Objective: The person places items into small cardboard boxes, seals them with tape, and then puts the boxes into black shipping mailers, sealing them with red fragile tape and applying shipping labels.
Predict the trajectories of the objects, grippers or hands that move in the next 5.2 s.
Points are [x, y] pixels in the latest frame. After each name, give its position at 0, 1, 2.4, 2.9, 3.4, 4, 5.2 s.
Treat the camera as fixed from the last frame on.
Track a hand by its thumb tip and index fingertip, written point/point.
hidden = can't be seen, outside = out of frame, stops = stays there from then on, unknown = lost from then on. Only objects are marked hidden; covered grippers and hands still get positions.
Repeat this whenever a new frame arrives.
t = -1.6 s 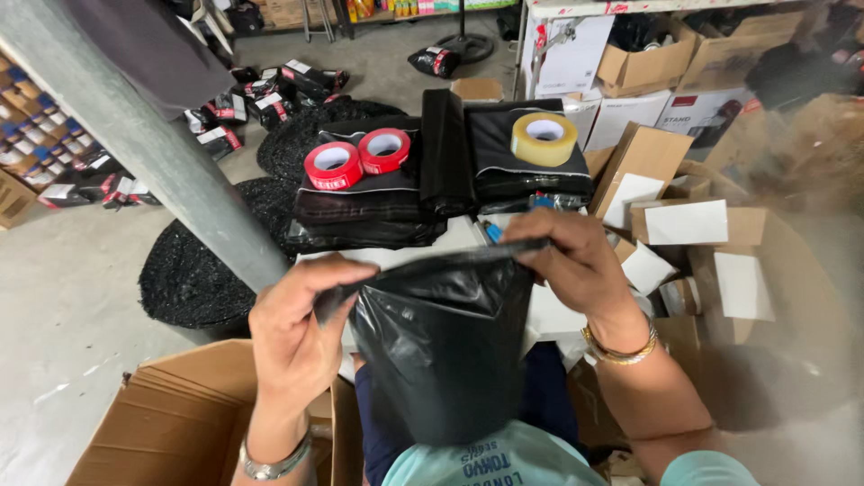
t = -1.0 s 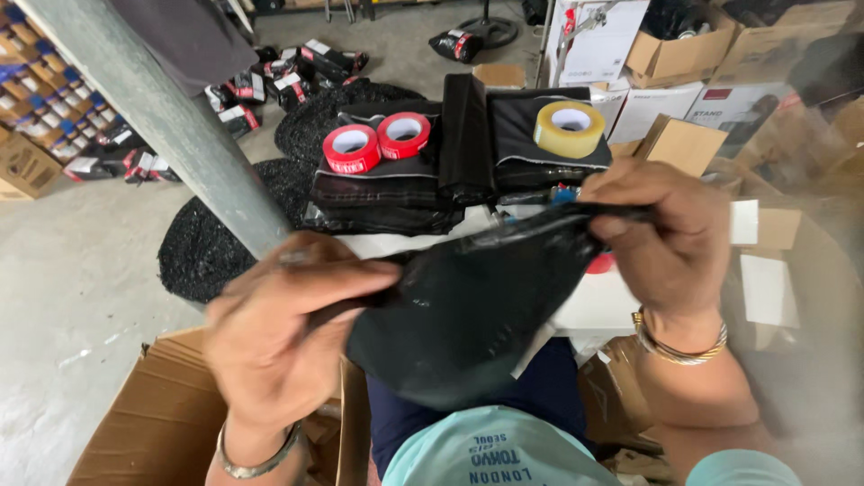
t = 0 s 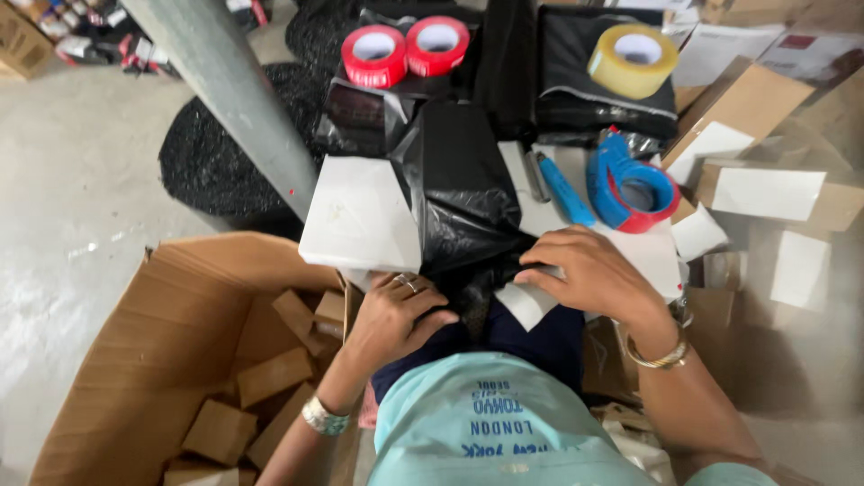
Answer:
black plastic mailer package: [459, 196] [461, 209] [463, 214] [458, 216] [463, 208] [461, 211] [447, 214]
left hand: [453, 311]/[439, 301] [421, 303]/[408, 251] [416, 317]/[400, 277] [404, 316]/[392, 278] [393, 292]/[383, 243] [418, 280]/[456, 263] [400, 209]/[411, 236]
right hand: [523, 281]/[529, 265] [487, 291]/[482, 284] [454, 308]/[455, 302] [567, 306]/[572, 303] [725, 272]/[753, 231] [561, 275]/[494, 252] [489, 215]/[492, 203]

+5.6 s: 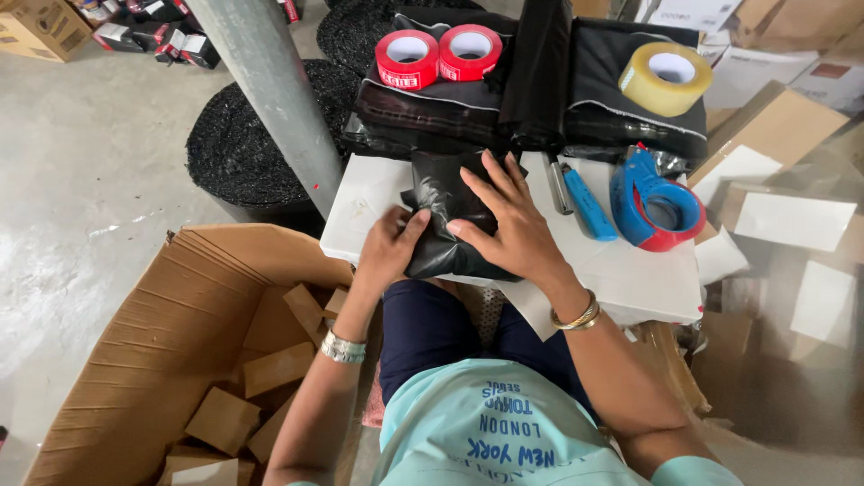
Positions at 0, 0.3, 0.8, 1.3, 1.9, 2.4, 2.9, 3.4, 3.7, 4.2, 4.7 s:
black plastic mailer package: [459, 216] [452, 224] [472, 199] [465, 201] [474, 213] [464, 207] [472, 218] [464, 192] [471, 189] [463, 195] [449, 209]
blue tape dispenser with red fragile tape: [656, 203] [656, 203] [656, 203] [656, 203] [656, 203] [656, 203] [656, 203] [656, 203] [656, 203] [640, 188] [509, 161]
left hand: [425, 213]/[416, 223] [424, 194]/[406, 169] [419, 196]/[410, 161] [445, 219]/[421, 160] [436, 188]/[426, 182] [501, 249]/[509, 192] [486, 265]/[474, 172] [457, 236]/[423, 170] [472, 236]/[433, 186] [467, 243]/[426, 193] [464, 247]/[415, 198]
right hand: [451, 231]/[466, 173] [461, 234]/[464, 176] [507, 233]/[512, 148] [488, 227]/[493, 166] [503, 197]/[511, 187] [505, 188]/[527, 183] [523, 184]/[525, 155] [466, 249]/[501, 180] [488, 278]/[497, 227] [625, 229]/[638, 171] [557, 129]/[536, 105]

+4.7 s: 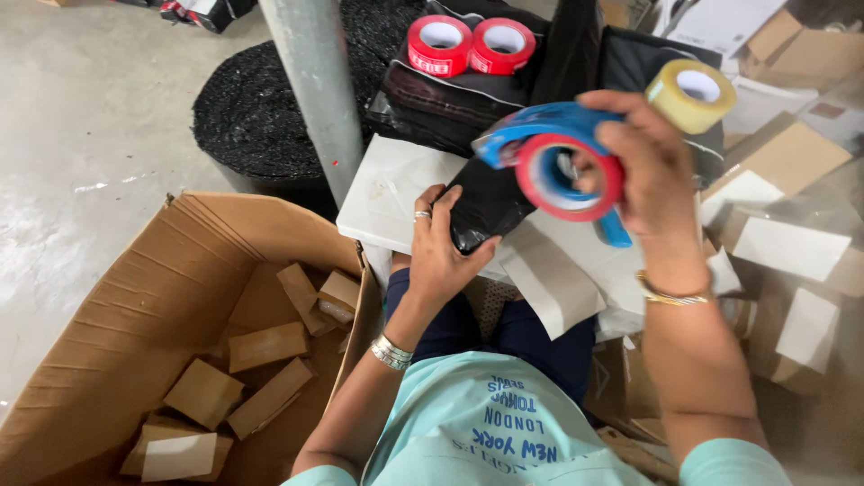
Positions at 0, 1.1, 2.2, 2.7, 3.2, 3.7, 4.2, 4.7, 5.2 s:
black plastic mailer package: [486, 200] [479, 184] [510, 147] [583, 183] [505, 188] stops
white shipping label: [551, 281] [551, 281] [551, 281] [551, 281] [546, 278] [545, 275] [538, 257] [541, 250] [536, 245]
blue tape dispenser with red fragile tape: [556, 159] [635, 301] [643, 194] [682, 207] stops
left hand: [496, 240]/[456, 185] [469, 209]/[419, 161] [437, 191]/[459, 182] [504, 226]/[510, 185] [464, 247]/[466, 177] [483, 284]/[477, 282] [523, 257]/[512, 271] [551, 280]/[554, 279] [552, 282]/[553, 280]
right hand: [614, 133]/[596, 108] [689, 320]/[668, 288] [611, 246]/[627, 208] [621, 234]/[593, 210] [572, 277]/[590, 260] [584, 284]/[595, 303] [572, 290]/[593, 278] [570, 292]/[579, 288] [568, 289]/[571, 286]

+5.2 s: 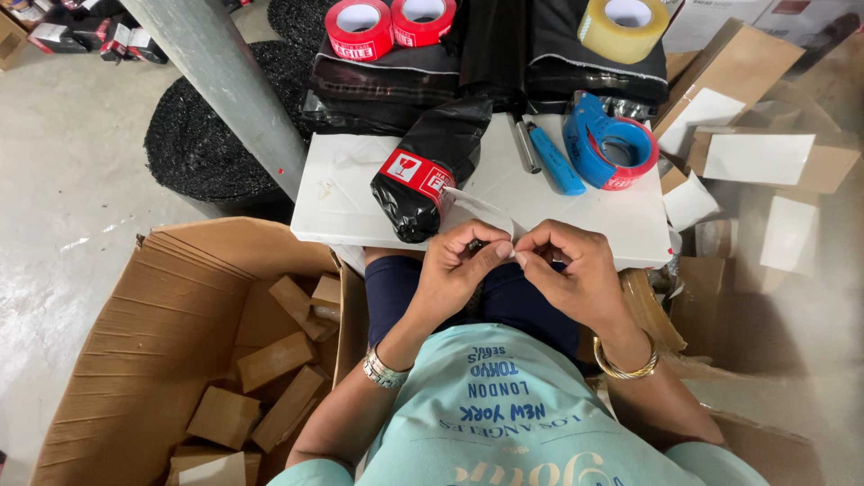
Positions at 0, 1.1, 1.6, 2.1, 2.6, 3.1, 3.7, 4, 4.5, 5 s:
black plastic mailer package: [429, 169] [429, 169] [429, 169] [429, 169] [429, 169] [439, 178] [434, 193] [406, 193] [410, 196] hidden
white shipping label: [483, 216] [511, 254] [512, 235] [522, 239] [438, 147] [456, 177] [430, 191] [396, 190] [400, 198] hidden
white label backing paper: hidden [528, 260] [696, 223] [695, 296] stops
left hand: [505, 250]/[507, 247] [479, 238]/[488, 244] [451, 230]/[457, 237] [449, 216]/[464, 220] [490, 240]/[487, 175] [433, 233]/[435, 144] [443, 244]/[401, 188] [422, 244]/[388, 199] [414, 233]/[384, 201] outside
right hand: [521, 253]/[523, 250] [547, 254]/[550, 256] [753, 241]/[774, 233] [539, 262]/[547, 209] [489, 166]/[482, 173] [473, 200]/[475, 202] [464, 186]/[467, 136] [387, 210]/[396, 144] [426, 238]/[424, 185] [455, 224]/[453, 216]

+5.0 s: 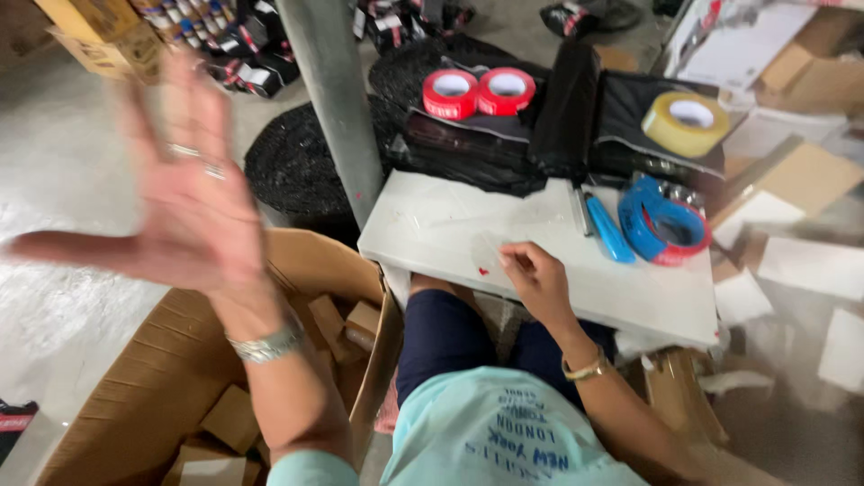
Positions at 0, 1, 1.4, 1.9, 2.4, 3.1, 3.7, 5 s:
small open cardboard box with bubble-wrapped item: hidden hidden hidden [746, 347] [760, 190] [519, 176] [541, 193] [565, 187]
white shipping label: hidden hidden hidden hidden hidden [543, 210] [547, 227] [546, 277]
left hand: [39, 244]/[126, 77] [628, 283]/[631, 282] [622, 281]/[627, 278] [626, 280]/[631, 275] [650, 299]/[642, 227] [503, 252]/[489, 195] [500, 249]/[487, 183] [525, 187]/[524, 151]
right hand: [505, 261]/[505, 254] [728, 322]/[743, 307] [668, 322]/[685, 305] [750, 350]/[790, 327] [725, 278]/[847, 237] [582, 255]/[606, 206] [588, 260]/[595, 237] [567, 269]/[575, 283]

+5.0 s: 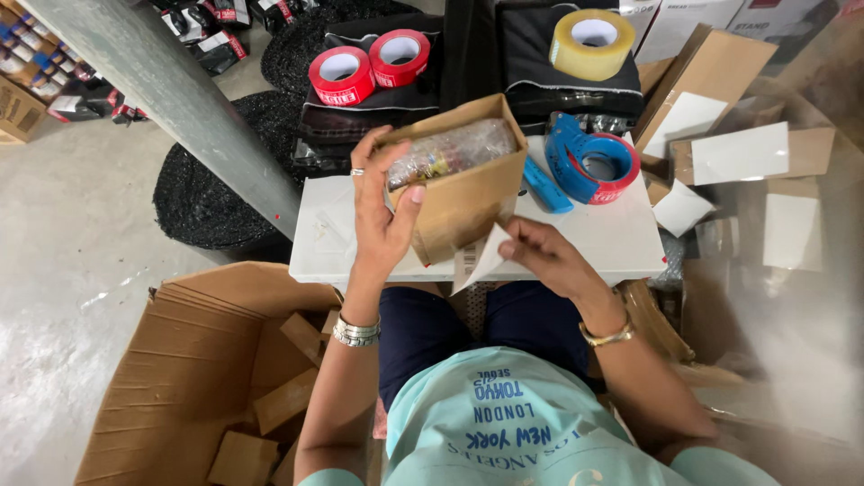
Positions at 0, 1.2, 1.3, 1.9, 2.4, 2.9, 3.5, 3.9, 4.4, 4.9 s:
small open cardboard box with bubble-wrapped item: [456, 178] [447, 164] [442, 163] [442, 163] [473, 182] stops
white shipping label: [481, 259] [544, 270] [543, 270] [565, 283] stops
left hand: [420, 187]/[407, 148] [430, 182]/[388, 139] [433, 209]/[428, 185] [433, 245]/[368, 209] [429, 250]/[397, 178] [370, 148]/[371, 127] [358, 157]/[369, 131] [350, 141]/[365, 130] [367, 116]/[370, 114] [368, 107]/[368, 107]
right hand: [500, 244]/[514, 254] [555, 259]/[530, 227] [560, 257]/[531, 227] [570, 169]/[568, 130] [519, 239]/[543, 198] [475, 271]/[473, 267] stops

